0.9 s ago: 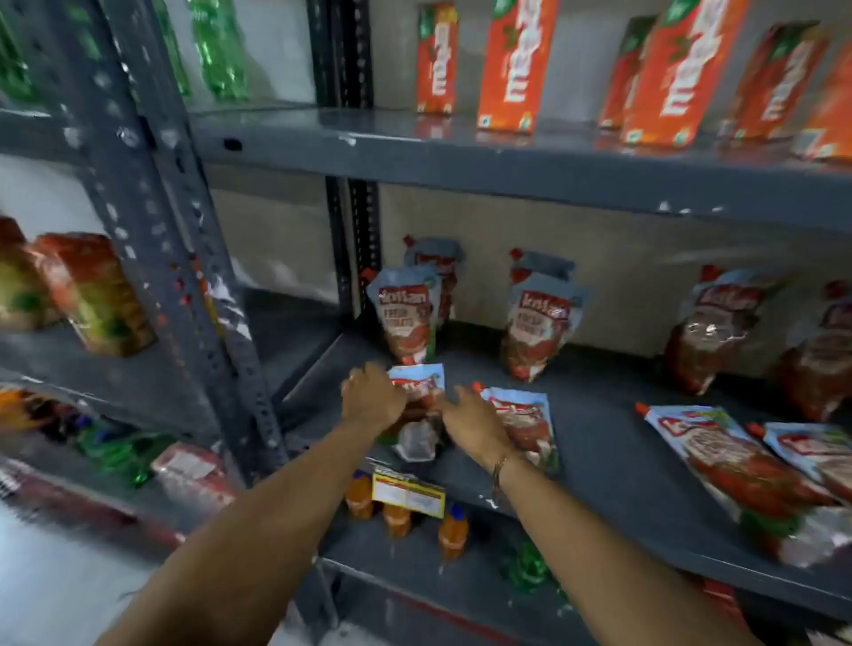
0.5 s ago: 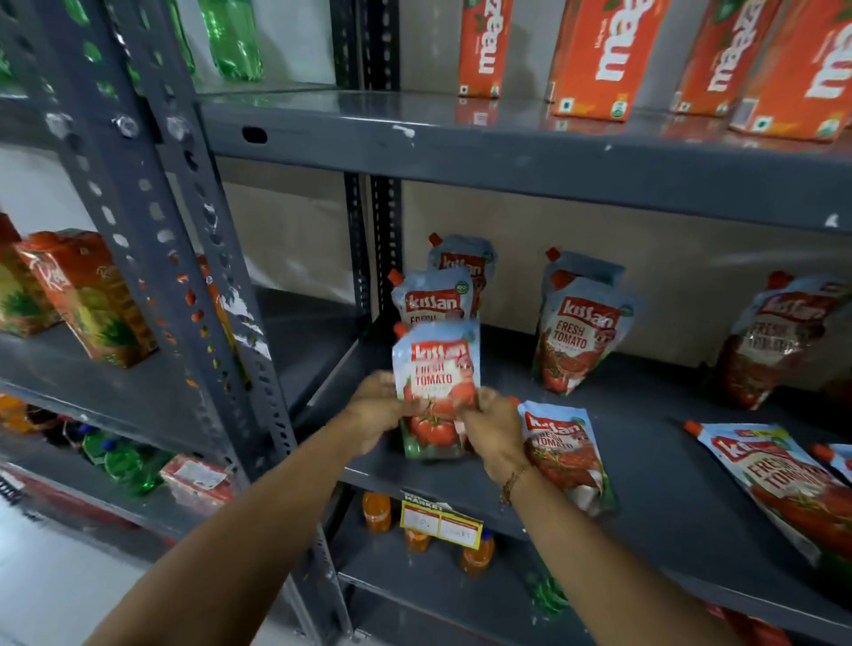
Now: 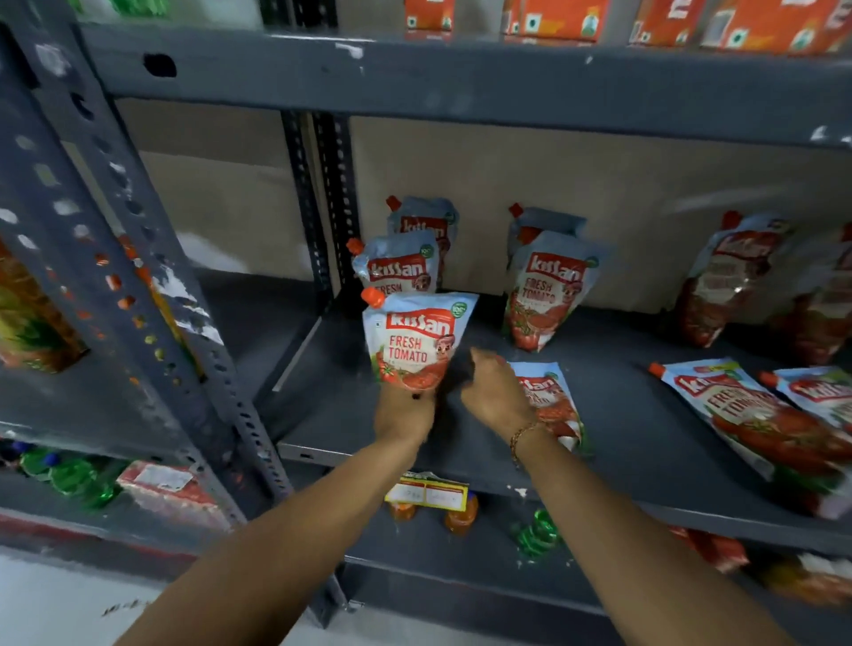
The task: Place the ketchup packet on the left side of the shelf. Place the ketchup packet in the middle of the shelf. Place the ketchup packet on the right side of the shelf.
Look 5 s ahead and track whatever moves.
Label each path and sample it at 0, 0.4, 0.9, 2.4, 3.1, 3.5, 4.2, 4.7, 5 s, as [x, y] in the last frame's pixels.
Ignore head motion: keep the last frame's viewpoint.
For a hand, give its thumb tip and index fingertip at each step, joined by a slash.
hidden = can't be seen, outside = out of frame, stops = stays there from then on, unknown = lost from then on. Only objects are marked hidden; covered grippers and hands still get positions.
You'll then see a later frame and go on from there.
Kissan ketchup pouch: [549, 404] [534, 387] [548, 353] [526, 355] stops
large Kissan ketchup pouch: [821, 397] [821, 397] [821, 397] outside outside outside outside stops
left hand: [430, 386]/[430, 394] [526, 399]/[524, 391] [524, 384]/[497, 387] outside outside outside outside outside outside
right hand: [464, 384]/[467, 366] [557, 378]/[553, 375] [572, 377]/[569, 349] outside outside outside outside outside outside

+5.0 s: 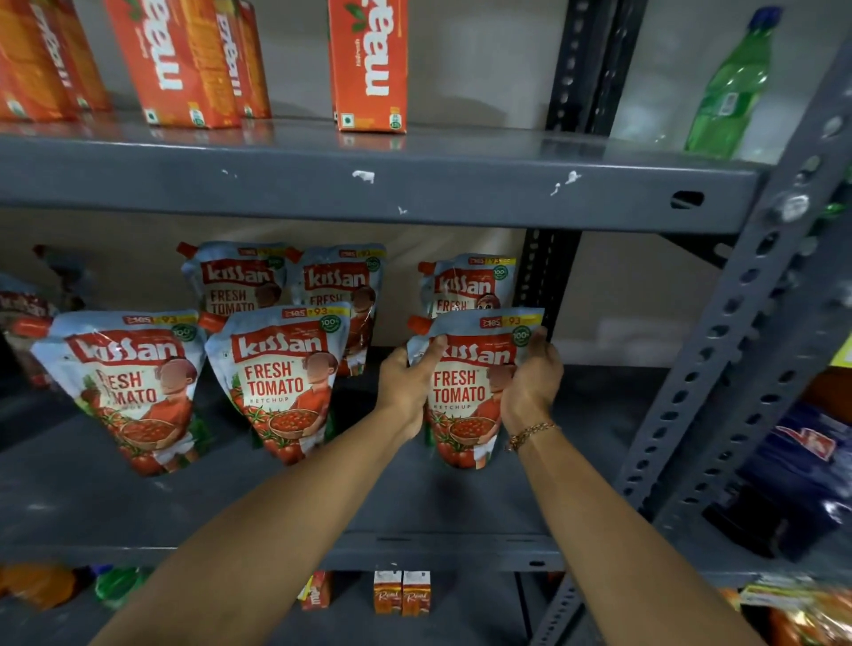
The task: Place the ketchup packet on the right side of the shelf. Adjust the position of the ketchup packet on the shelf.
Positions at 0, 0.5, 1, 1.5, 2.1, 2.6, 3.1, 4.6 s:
large Kissan ketchup pouch: [129, 389] [129, 389] [129, 389] [129, 389] [136, 386] [132, 386] [133, 391] [5, 392]
large Kissan ketchup pouch: [278, 381] [278, 381] [286, 379] [328, 387] [340, 389] stops
left hand: [444, 341]/[447, 349] [365, 382]/[364, 395] [241, 343]/[242, 362] [284, 338]/[283, 361] [84, 370]/[70, 402] [94, 335]/[111, 369] [67, 355]/[116, 374] outside
right hand: [536, 326]/[517, 329] [513, 417]/[498, 429] [342, 346]/[330, 338] [384, 345]/[367, 338] [217, 378]/[203, 380] [225, 335]/[217, 330] [241, 357]/[227, 360] outside

